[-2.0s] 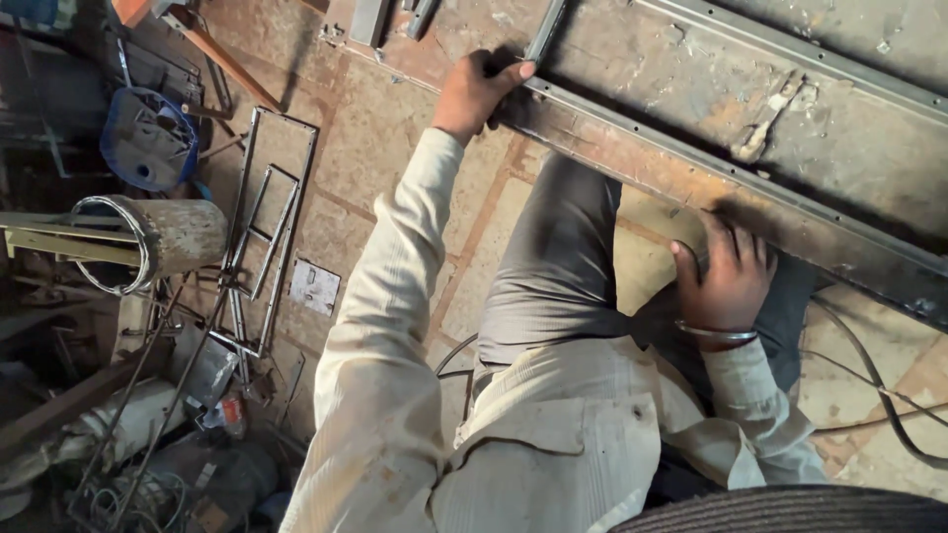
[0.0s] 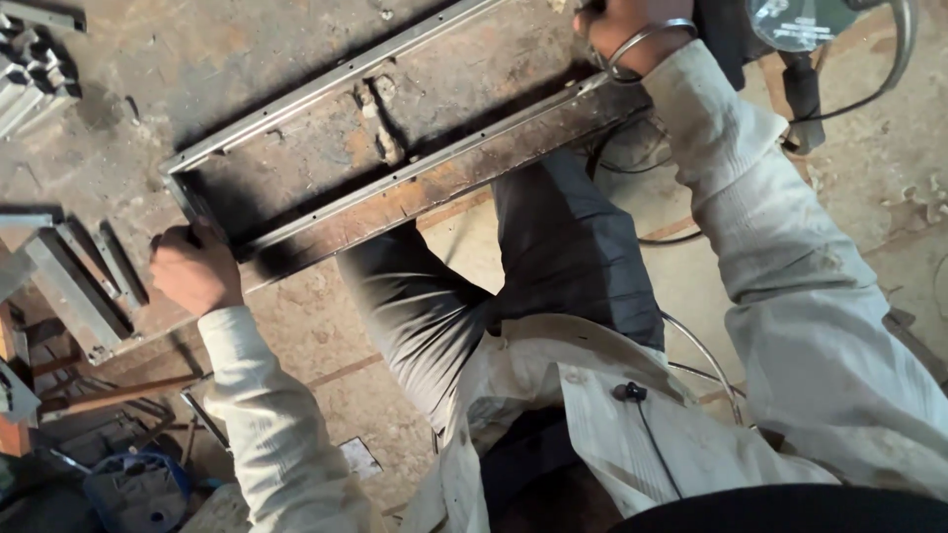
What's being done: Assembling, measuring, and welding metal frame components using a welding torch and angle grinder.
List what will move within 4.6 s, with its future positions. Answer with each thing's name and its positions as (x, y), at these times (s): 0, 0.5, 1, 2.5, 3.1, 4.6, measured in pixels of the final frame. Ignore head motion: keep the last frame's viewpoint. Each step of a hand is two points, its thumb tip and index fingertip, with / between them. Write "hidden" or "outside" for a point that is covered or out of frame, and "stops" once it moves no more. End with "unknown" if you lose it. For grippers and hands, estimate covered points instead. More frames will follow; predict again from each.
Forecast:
short square metal tube with holes: (121, 264) (121, 264) (121, 264) (442, 170) (440, 167) (431, 116)
left hand: (199, 221)/(196, 232) (216, 251)/(161, 251) (177, 290)/(144, 291) (422, 248)/(430, 235) (432, 242)/(424, 238) (417, 195)/(387, 206)

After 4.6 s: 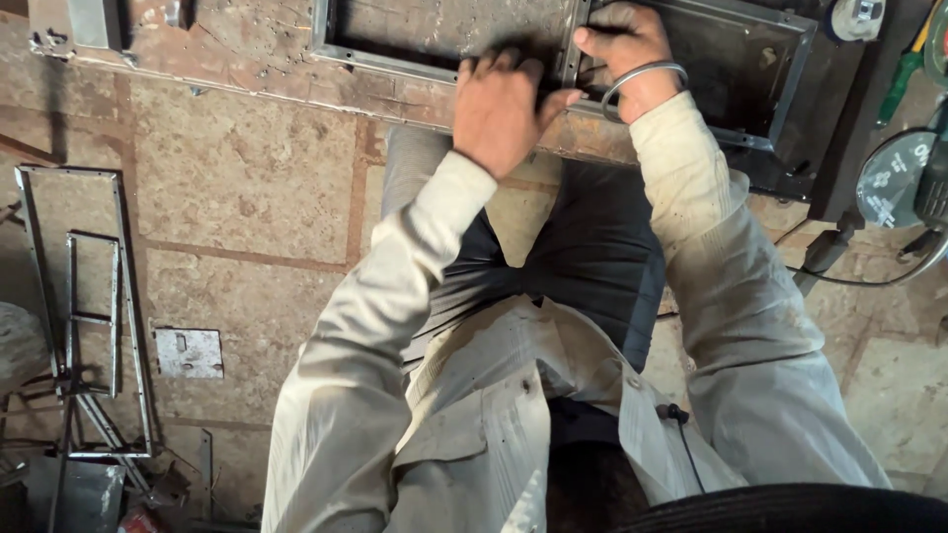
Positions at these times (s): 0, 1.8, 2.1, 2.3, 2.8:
short square metal tube with holes: (575, 41) hidden outside outside outside
teal angle grinder: (936, 148) hidden outside (909, 111) outside
left hand: (576, 94)/(529, 85) outside outside outside (540, 10)/outside

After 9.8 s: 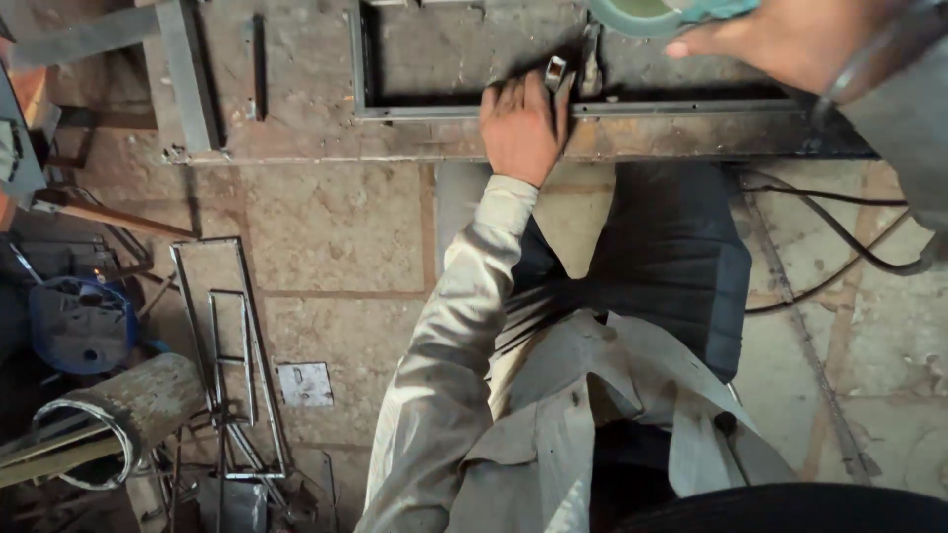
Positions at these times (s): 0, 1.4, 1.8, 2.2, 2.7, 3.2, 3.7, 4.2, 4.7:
short square metal tube with holes: (555, 76) hidden hidden (552, 72) (561, 64) (559, 45) (557, 22) (591, 31) (594, 17)
teal angle grinder: hidden (568, 25) (603, 26) (639, 27) (685, 29) (625, 19) (791, 40) (723, 51) (719, 54)
left hand: (564, 89)/(537, 74) (568, 85)/(547, 90) (569, 92)/(542, 68) (565, 88)/(538, 66) (565, 75)/(537, 56) (564, 68)/(538, 49) (556, 39)/(527, 30) (545, 55)/(556, 23) (580, 35)/(550, 47)

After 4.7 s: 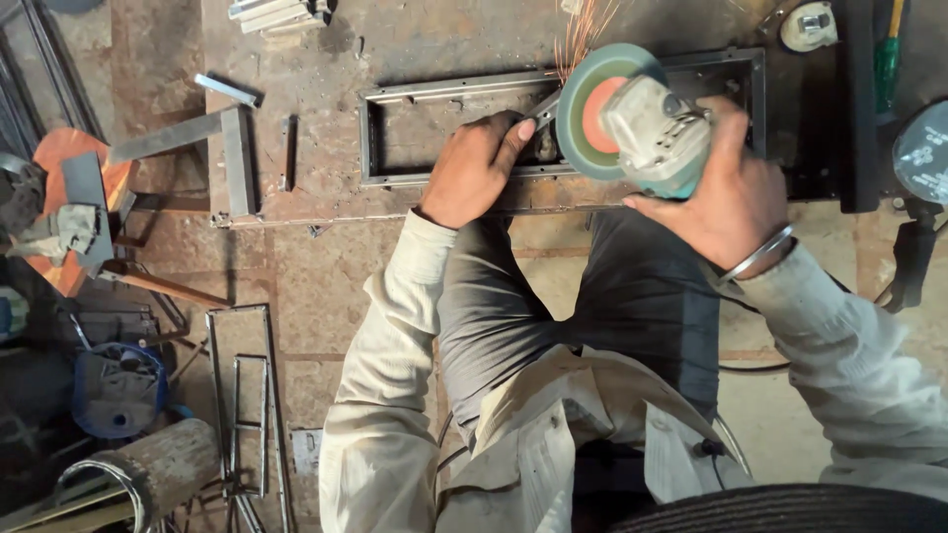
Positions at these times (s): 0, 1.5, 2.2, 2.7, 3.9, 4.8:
short square metal tube with holes: (542, 113) (529, 136) (497, 149) (581, 166) (571, 130) (564, 138)
teal angle grinder: (649, 133) (670, 151) (848, 110) hidden hidden hidden
left hand: (530, 125)/(511, 137) (515, 117)/(527, 137) (490, 143)/(506, 157) (579, 171)/(582, 163) (528, 222)/(532, 217) (542, 176)/(532, 163)
right hand: (630, 202)/(712, 103) (641, 216)/(727, 125) (796, 173)/(939, 97) unknown

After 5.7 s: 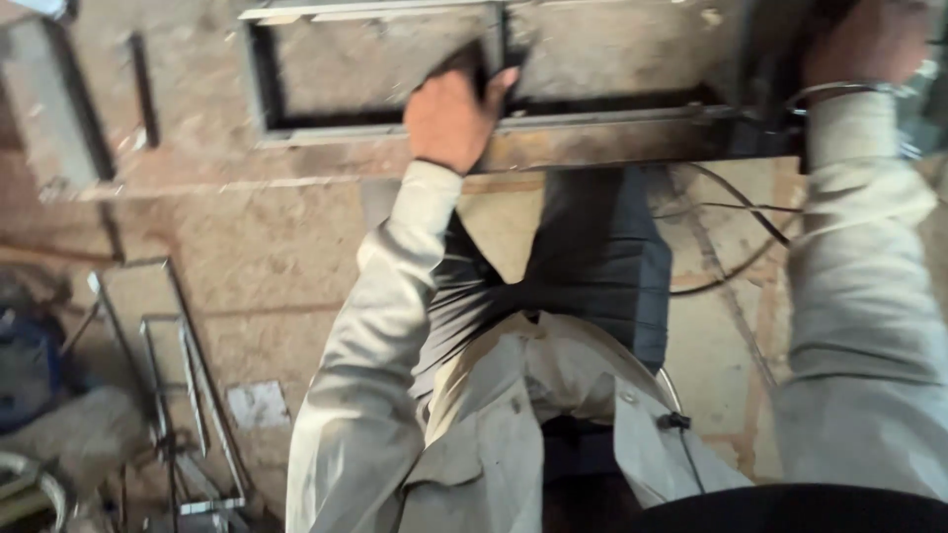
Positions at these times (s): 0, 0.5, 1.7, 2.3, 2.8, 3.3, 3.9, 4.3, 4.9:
short square metal tube with holes: (498, 52) (492, 71) (491, 72) (494, 59) (488, 78) (493, 88) (490, 83) (489, 76) (489, 66)
hammer with long metal handle: (738, 127) (682, 151) (566, 95) (579, 151) (565, 159) (567, 139) (575, 143) (567, 156) (591, 143)
left hand: (507, 70)/(461, 91) (496, 45)/(470, 69) (502, 60)/(483, 66) (505, 82)/(452, 64) (478, 62)/(468, 62) (488, 69)/(474, 83) (485, 64)/(471, 78) unknown
right hand: (848, 32)/(863, 26) (695, 173)/(660, 170) (564, 143)/(592, 124) (580, 179)/(565, 180) (567, 189)/(556, 187) (554, 181)/(582, 162) (563, 183)/(584, 173) (562, 211)/(586, 200) (582, 199)/(596, 195)

